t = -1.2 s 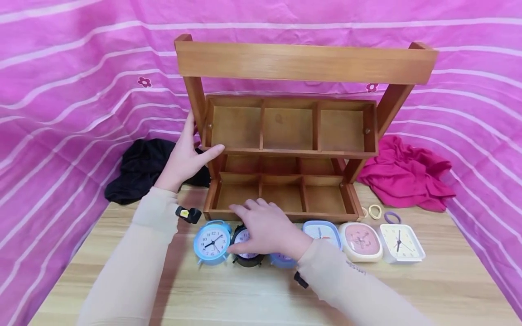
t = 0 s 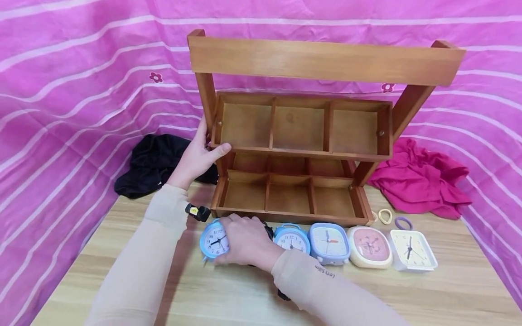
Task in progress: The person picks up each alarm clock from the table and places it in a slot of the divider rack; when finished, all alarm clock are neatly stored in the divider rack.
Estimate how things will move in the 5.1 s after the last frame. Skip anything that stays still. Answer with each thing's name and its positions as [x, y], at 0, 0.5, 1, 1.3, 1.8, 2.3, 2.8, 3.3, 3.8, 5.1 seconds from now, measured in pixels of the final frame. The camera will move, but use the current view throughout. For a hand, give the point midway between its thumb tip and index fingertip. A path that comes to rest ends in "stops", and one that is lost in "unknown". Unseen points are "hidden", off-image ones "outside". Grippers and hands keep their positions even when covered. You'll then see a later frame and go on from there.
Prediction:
round light blue alarm clock: [217, 241] [217, 240] [217, 239] [213, 236] [226, 212] [240, 189] [244, 188] [244, 191] [243, 193] [243, 195]
right hand: [211, 243] [212, 243] [211, 240] [208, 237] [219, 214] [234, 191] [240, 189] [239, 192] stops

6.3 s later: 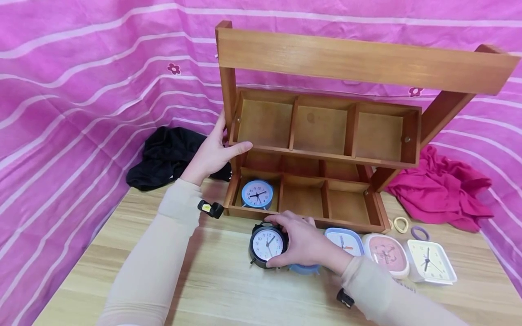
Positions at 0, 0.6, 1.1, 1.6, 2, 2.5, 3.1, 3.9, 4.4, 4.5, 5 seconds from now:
round black alarm clock: [268, 244] [268, 245] [267, 244] [270, 239] [276, 235] [292, 209] [306, 193] [306, 199] stops
right hand: [261, 243] [262, 248] [262, 246] [264, 242] [268, 238] [288, 213] [303, 194] [303, 199] stops

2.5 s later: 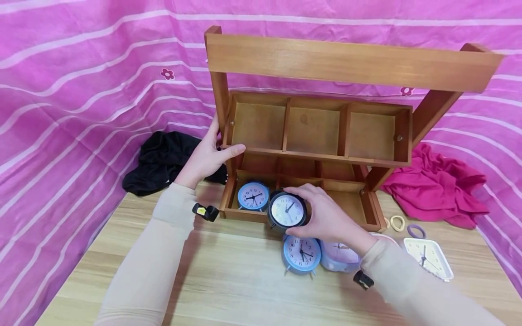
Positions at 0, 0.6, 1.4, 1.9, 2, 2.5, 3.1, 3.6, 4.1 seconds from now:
round black alarm clock: [287, 210] [301, 193] [302, 200] stops
right hand: [283, 214] [298, 195] [298, 200] [297, 201] [297, 201] [297, 202] [297, 202] [297, 202] [300, 199]

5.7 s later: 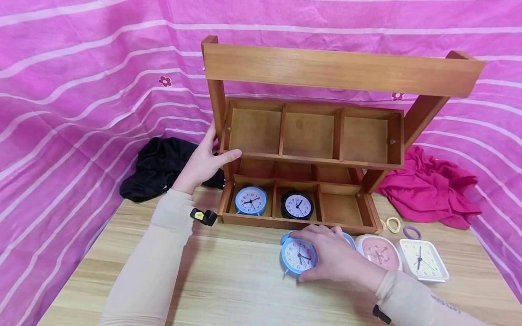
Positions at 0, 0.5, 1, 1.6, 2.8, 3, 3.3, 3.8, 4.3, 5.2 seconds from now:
round light blue alarm clock: [299, 254] [299, 254] [300, 252] [305, 244] [348, 203] [348, 204] [347, 204] [345, 207] stops
right hand: [291, 259] [292, 258] [291, 255] [298, 246] [343, 204] [344, 205] [341, 207] stops

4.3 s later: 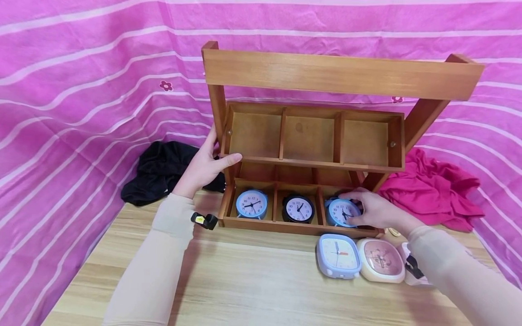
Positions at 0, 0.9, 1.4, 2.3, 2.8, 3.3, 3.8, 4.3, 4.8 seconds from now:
square pale blue alarm clock: [338, 255] [338, 255] [338, 255] [339, 256] [334, 255] [324, 234] [310, 181] [275, 139] [259, 128]
right hand: [341, 211] [341, 210] [345, 213] [333, 259] [326, 261] [318, 237] [302, 183] [266, 139] [251, 127]

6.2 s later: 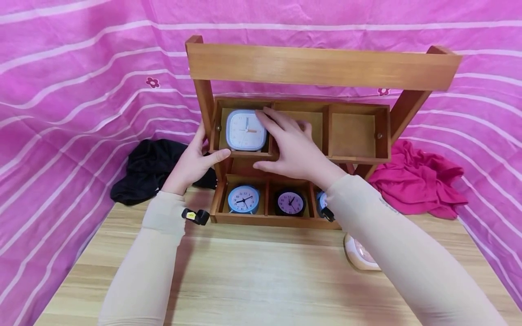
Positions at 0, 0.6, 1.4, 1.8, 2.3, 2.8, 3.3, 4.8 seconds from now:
pink and cream alarm clock: [360, 253] [360, 253] [360, 253] [361, 246] [361, 247] [359, 250] [358, 225] [293, 127]
right hand: [252, 139] [293, 175] [350, 237] [354, 250] [352, 250] [352, 255] [353, 229] [285, 125]

